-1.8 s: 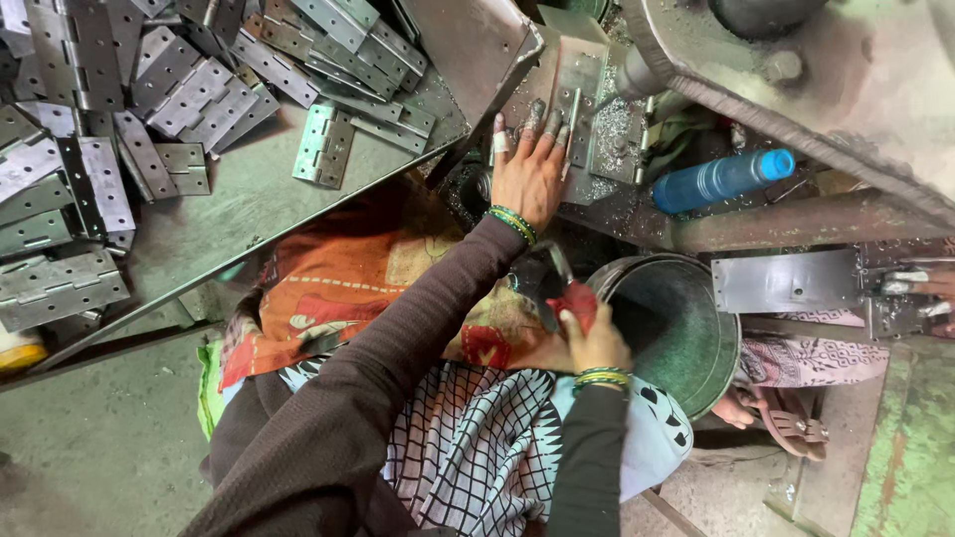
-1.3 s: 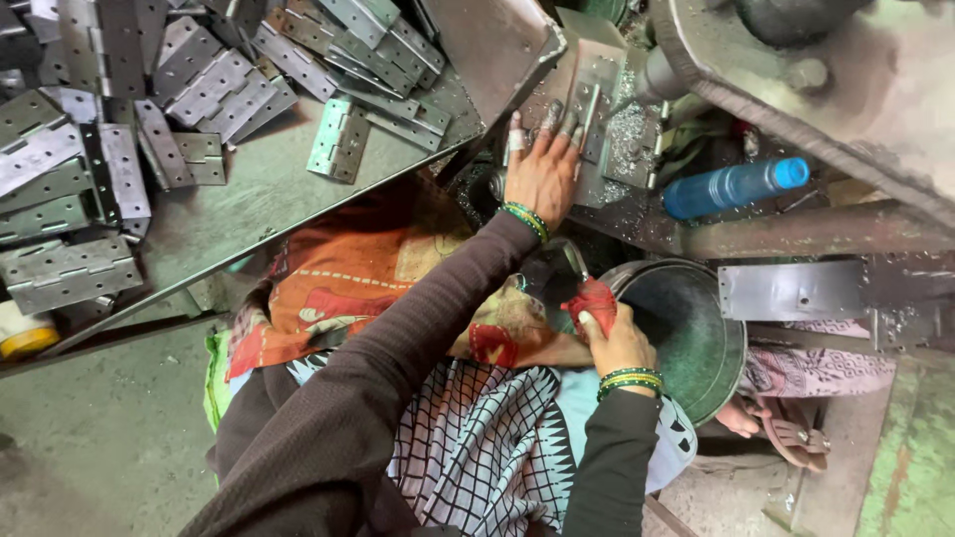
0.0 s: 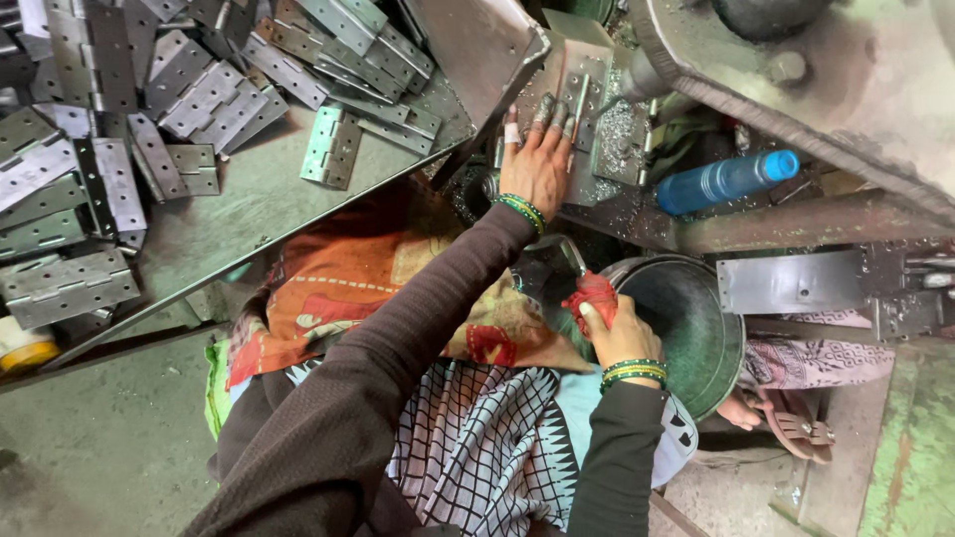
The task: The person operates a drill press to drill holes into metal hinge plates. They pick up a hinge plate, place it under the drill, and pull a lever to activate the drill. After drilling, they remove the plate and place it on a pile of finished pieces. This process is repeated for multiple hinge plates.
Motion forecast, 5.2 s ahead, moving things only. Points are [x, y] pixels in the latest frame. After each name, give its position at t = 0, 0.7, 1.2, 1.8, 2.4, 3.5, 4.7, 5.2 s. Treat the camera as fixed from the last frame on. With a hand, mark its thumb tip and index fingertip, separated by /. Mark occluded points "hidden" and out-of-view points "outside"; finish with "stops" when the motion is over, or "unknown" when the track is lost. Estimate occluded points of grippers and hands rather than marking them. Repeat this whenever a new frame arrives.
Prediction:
drill press lever with red-wrapped handle: [592, 298] [586, 304] [584, 304] [580, 307] [568, 307] stops
steel hinge with holes: [576, 110] [580, 94] [581, 91] [577, 89] hidden hidden hidden hidden
steel hinge with holes: [331, 146] [331, 146] [331, 146] [331, 146] [331, 146] [339, 138] [531, 162] [560, 170]
left hand: [564, 157]/[569, 120] [563, 138]/[572, 103] [561, 145]/[567, 112] [555, 161]/[557, 139] [472, 189]/[480, 151] [377, 145]/[332, 107] [525, 190]/[546, 159] [565, 211]/[551, 160]
right hand: [586, 309]/[615, 307] [576, 319]/[606, 318] [575, 322]/[604, 319] [568, 324]/[597, 315] [555, 322]/[582, 319] stops

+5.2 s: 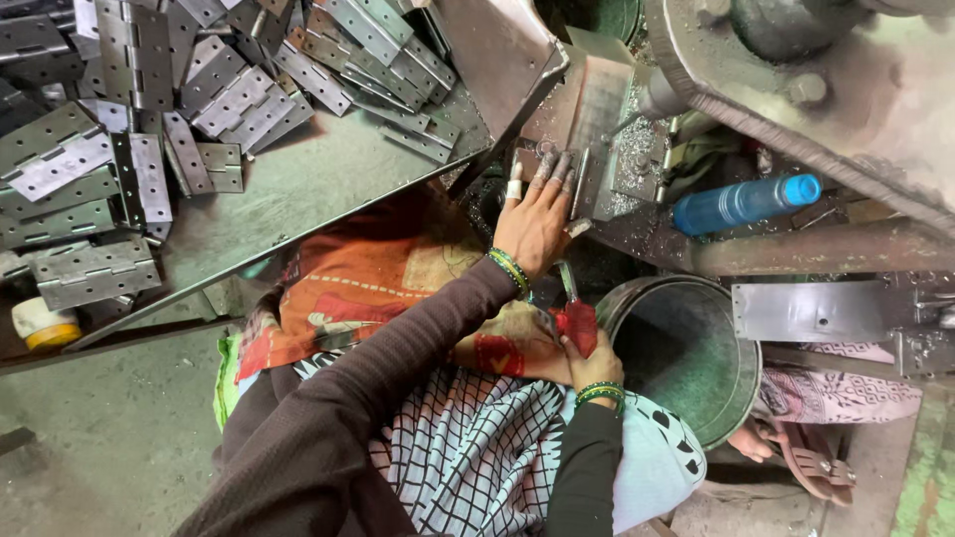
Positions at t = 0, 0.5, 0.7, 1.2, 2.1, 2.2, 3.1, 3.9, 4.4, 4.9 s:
steel hinge with holes: [576, 185] [589, 160] [590, 159] [587, 160] [588, 160] [588, 158] [593, 145] stops
left hand: [580, 226]/[568, 174] [578, 198]/[580, 153] [577, 194]/[581, 152] [575, 198]/[579, 161] [579, 199]/[581, 159] [575, 197]/[579, 158] [586, 184]/[586, 147] [580, 186]/[584, 149] stops
right hand: [563, 339]/[588, 335] [578, 338]/[609, 338] [566, 338]/[597, 333] [568, 333]/[603, 323] [565, 337]/[601, 327] [575, 333]/[613, 329] [575, 330]/[609, 319] [562, 331]/[594, 324] [576, 333]/[611, 328] [572, 336]/[605, 323]

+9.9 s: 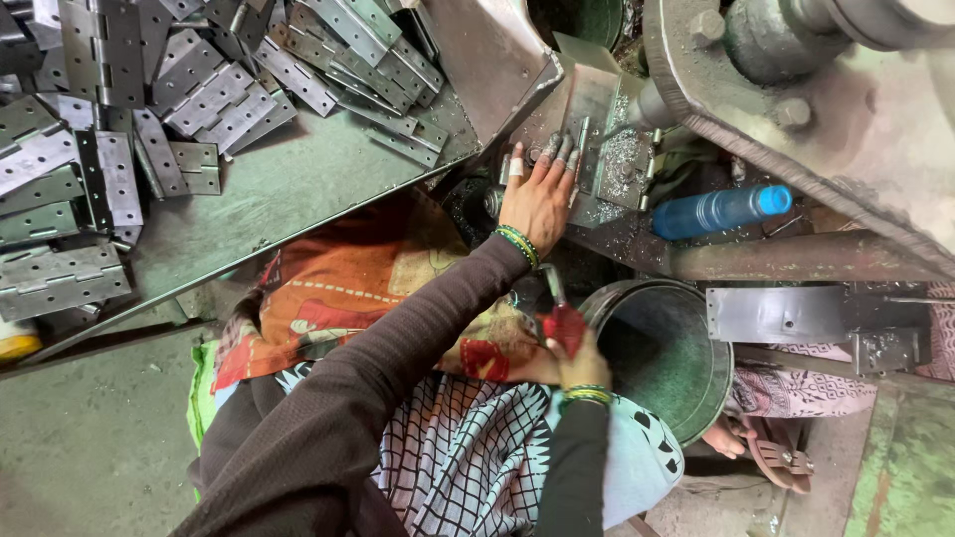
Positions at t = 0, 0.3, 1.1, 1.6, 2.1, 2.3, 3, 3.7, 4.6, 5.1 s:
drill press lever with red-wrapped handle: [564, 328] [570, 326] [585, 323] [572, 326] [563, 326] [575, 326] [584, 322] [588, 322] [561, 326] [586, 323]
right hand: [552, 342]/[585, 329] [554, 342]/[585, 330] [571, 342]/[600, 333] [558, 339]/[589, 327] [546, 343]/[579, 328] [560, 339]/[590, 328] [574, 341]/[601, 335] [580, 341]/[605, 336] [554, 339]/[586, 331] [578, 344]/[605, 337]

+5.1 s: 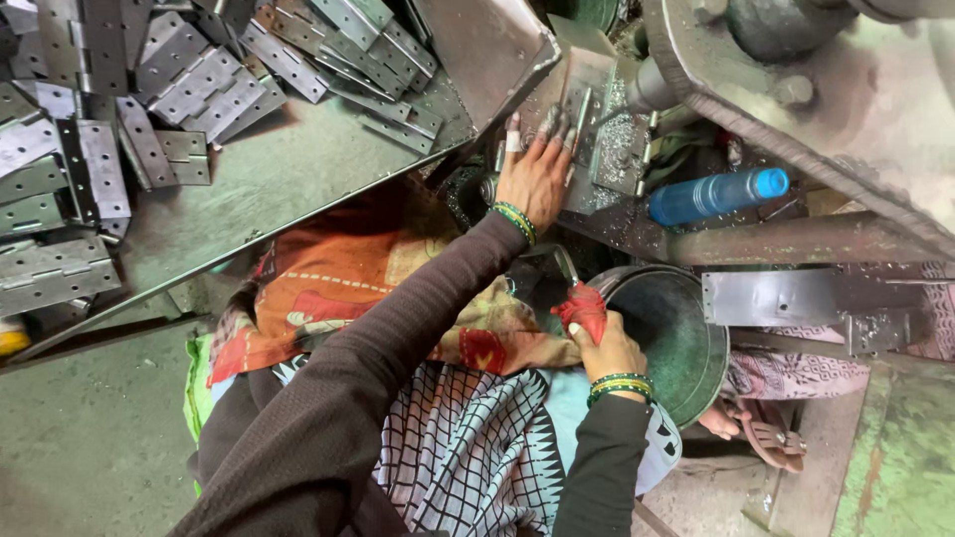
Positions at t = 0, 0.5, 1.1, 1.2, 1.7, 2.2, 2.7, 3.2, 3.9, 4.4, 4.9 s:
drill press lever with red-wrapped handle: [583, 310] [574, 314] [563, 316] [577, 314] [566, 314] [556, 314] [580, 310] [574, 312] [571, 314] stops
steel hinge with holes: [579, 125] [580, 121] [580, 116] [581, 113] [585, 99] [583, 100] [581, 118] [568, 201] [571, 167] [571, 150] [570, 153]
left hand: [561, 178]/[566, 141] [564, 166]/[569, 132] [562, 163]/[566, 128] [557, 158]/[562, 127] [567, 142]/[572, 116] [564, 140]/[571, 102] [590, 157]/[576, 107] [553, 205]/[569, 196] [580, 195]/[577, 150] [563, 189]/[561, 140] [551, 198]/[558, 158]
right hand: [575, 331]/[602, 323] [564, 331]/[592, 324] [553, 332]/[581, 324] [568, 334]/[594, 330] [562, 332]/[589, 322] [542, 335]/[570, 323] [574, 327]/[601, 320] [564, 327]/[594, 322] [562, 327]/[591, 325] [547, 328]/[578, 319] [556, 325]/[586, 319]

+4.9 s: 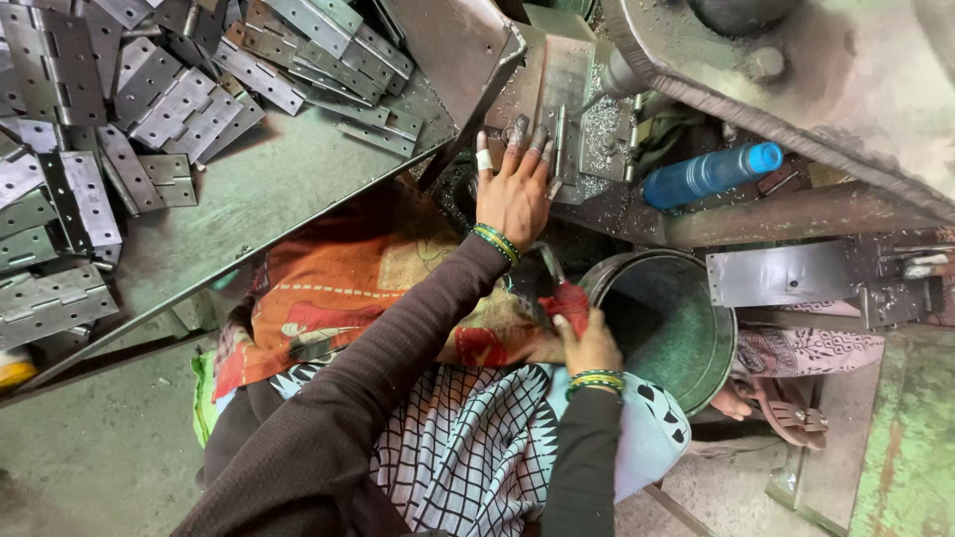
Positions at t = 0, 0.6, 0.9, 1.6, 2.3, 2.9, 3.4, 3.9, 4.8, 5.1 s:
steel hinge with holes: [557, 143] [557, 142] [558, 141] [559, 140] [558, 142] [558, 144] [555, 142] [559, 124] [561, 104] [562, 91]
left hand: [541, 191]/[545, 149] [545, 190]/[546, 145] [549, 192]/[546, 151] [546, 196]/[547, 148] [543, 192]/[547, 150] [544, 190]/[546, 152] [542, 187]/[547, 154] [546, 171]/[545, 143] [548, 161]/[547, 132] [555, 149]/[552, 109]

